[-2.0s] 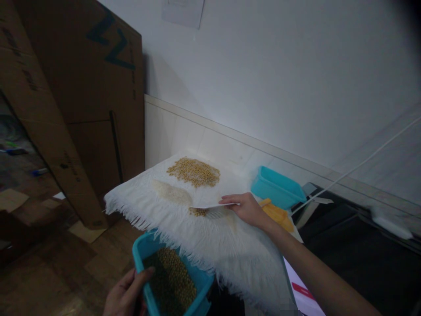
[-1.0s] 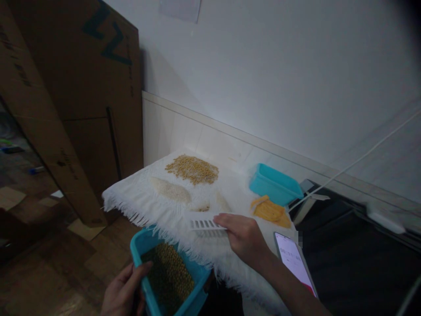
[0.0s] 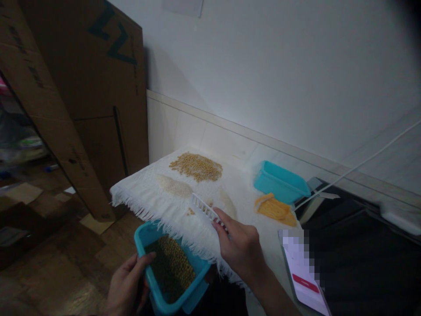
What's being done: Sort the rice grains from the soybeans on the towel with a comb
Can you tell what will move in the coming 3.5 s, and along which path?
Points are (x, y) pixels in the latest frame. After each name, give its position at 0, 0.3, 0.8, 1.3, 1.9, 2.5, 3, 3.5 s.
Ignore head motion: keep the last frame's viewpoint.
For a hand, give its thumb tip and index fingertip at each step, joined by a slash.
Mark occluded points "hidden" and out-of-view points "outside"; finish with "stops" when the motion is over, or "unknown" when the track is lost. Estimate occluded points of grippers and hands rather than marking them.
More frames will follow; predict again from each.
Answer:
white plastic comb: (209, 215) (205, 212) (203, 218) (196, 233) (206, 224) (208, 232) (205, 233) (210, 228)
right hand: (220, 223)/(213, 209) (216, 220)/(209, 207) (214, 224)/(204, 212) (217, 246)/(202, 235) (218, 234)/(212, 221) (218, 229)/(217, 214) (217, 230)/(214, 214) (222, 221)/(218, 209)

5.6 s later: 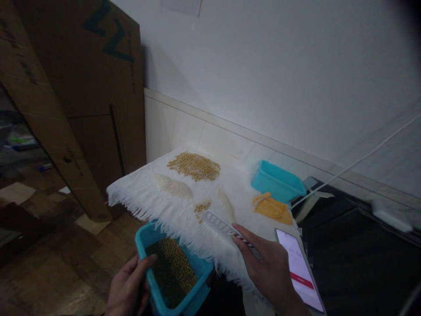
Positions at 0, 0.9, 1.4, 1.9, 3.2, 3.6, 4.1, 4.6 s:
white plastic comb: (227, 232) (208, 241) (223, 223) (219, 227) (215, 226) (210, 226) (200, 233) (185, 254)
right hand: (241, 240)/(233, 228) (227, 247)/(216, 236) (236, 229)/(230, 218) (235, 233)/(228, 222) (226, 230)/(220, 218) (222, 230)/(214, 220) (219, 251)/(207, 236) (215, 273)/(201, 262)

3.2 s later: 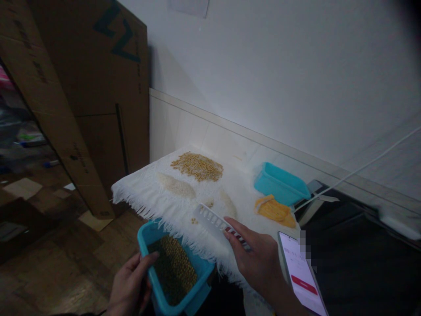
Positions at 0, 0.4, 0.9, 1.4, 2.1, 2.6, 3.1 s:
white plastic comb: (220, 226) (215, 226) (205, 233) (190, 253) (239, 220) (225, 216) (221, 219)
small cluster of soybeans: (209, 205) (209, 205) (209, 205) (209, 205) (209, 205) (198, 210) (193, 212)
right hand: (231, 231)/(225, 219) (227, 231)/(219, 220) (224, 251)/(212, 236) (220, 274)/(207, 262) (248, 216)/(246, 207) (235, 220)/(231, 210) (232, 222)/(227, 213)

